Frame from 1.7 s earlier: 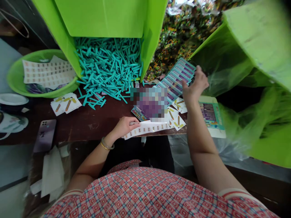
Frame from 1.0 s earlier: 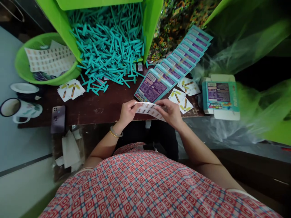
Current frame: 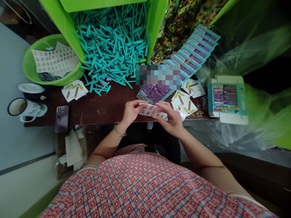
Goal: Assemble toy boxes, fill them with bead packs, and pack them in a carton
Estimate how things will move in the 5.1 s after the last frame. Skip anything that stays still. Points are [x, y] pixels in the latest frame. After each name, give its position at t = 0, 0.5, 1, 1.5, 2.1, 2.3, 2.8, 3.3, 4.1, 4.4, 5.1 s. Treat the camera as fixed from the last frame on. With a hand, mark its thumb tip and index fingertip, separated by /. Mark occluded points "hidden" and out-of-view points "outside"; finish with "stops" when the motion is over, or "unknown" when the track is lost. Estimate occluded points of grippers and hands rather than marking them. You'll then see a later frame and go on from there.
white sticker sheet strip: [152, 111] [151, 117] [150, 117] [151, 119] [147, 113] [147, 114] [148, 113] [148, 112] [154, 120] [150, 116] [143, 108]
left hand: [148, 104]/[147, 103] [147, 102]/[143, 105] [146, 98]/[141, 108] [136, 100]/[132, 109] [134, 97]/[129, 105] [133, 98]/[129, 106] [136, 100]/[135, 104] [140, 101]/[143, 103] [144, 102]/[142, 106] [135, 102]/[134, 105] [121, 97]/[119, 101]
right hand: [155, 113]/[154, 100] [154, 115]/[151, 109] [150, 110]/[160, 97] [196, 42]/[228, 9] [203, 34]/[224, 13] [197, 41]/[220, 16] [206, 36]/[212, 32] [142, 105]/[139, 101] [154, 99]/[153, 101] [230, 23]/[229, 33] [198, 70]/[193, 67]

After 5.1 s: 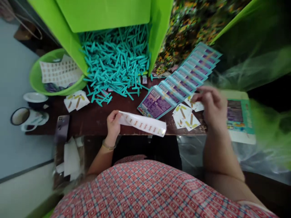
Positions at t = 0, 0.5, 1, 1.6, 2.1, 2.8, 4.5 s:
white sticker sheet strip: [142, 124] [138, 131] [145, 136] [145, 146] [146, 144] [132, 131] [128, 123]
left hand: [121, 113]/[119, 115] [115, 120]/[115, 122] [150, 132]/[147, 133] [152, 135]/[147, 135] [155, 134]/[148, 134] [134, 121]/[127, 125] [129, 114]/[125, 118]
right hand: [198, 92]/[193, 88] [161, 133]/[166, 122] [154, 133]/[152, 130] [161, 134]/[160, 133] [157, 134]/[157, 118] [228, 47]/[234, 42] unknown

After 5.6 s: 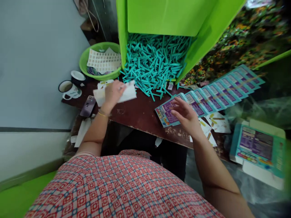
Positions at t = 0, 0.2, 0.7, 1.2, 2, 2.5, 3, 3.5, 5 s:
white sticker sheet strip: [121, 93] [99, 72] [99, 59] stops
row of teal and purple toy boxes: [211, 97] [211, 97] [211, 97] [207, 95] [214, 94] [221, 94] [227, 93] [225, 93] [224, 93]
left hand: [126, 89]/[125, 89] [104, 61]/[103, 66] [159, 108]/[156, 110] [181, 118]/[173, 120] [186, 118]/[181, 118] [184, 120]/[180, 120] [218, 102]/[216, 94] [222, 101]/[218, 92] [191, 117]/[186, 119]
right hand: [169, 112]/[172, 98] [175, 118]/[175, 108] [280, 83]/[274, 80] [271, 70]/[257, 77] unknown

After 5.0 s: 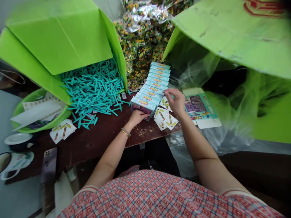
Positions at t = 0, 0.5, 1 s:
right hand: [163, 94]/[160, 95] [159, 84]/[154, 82] [163, 64]/[165, 67]

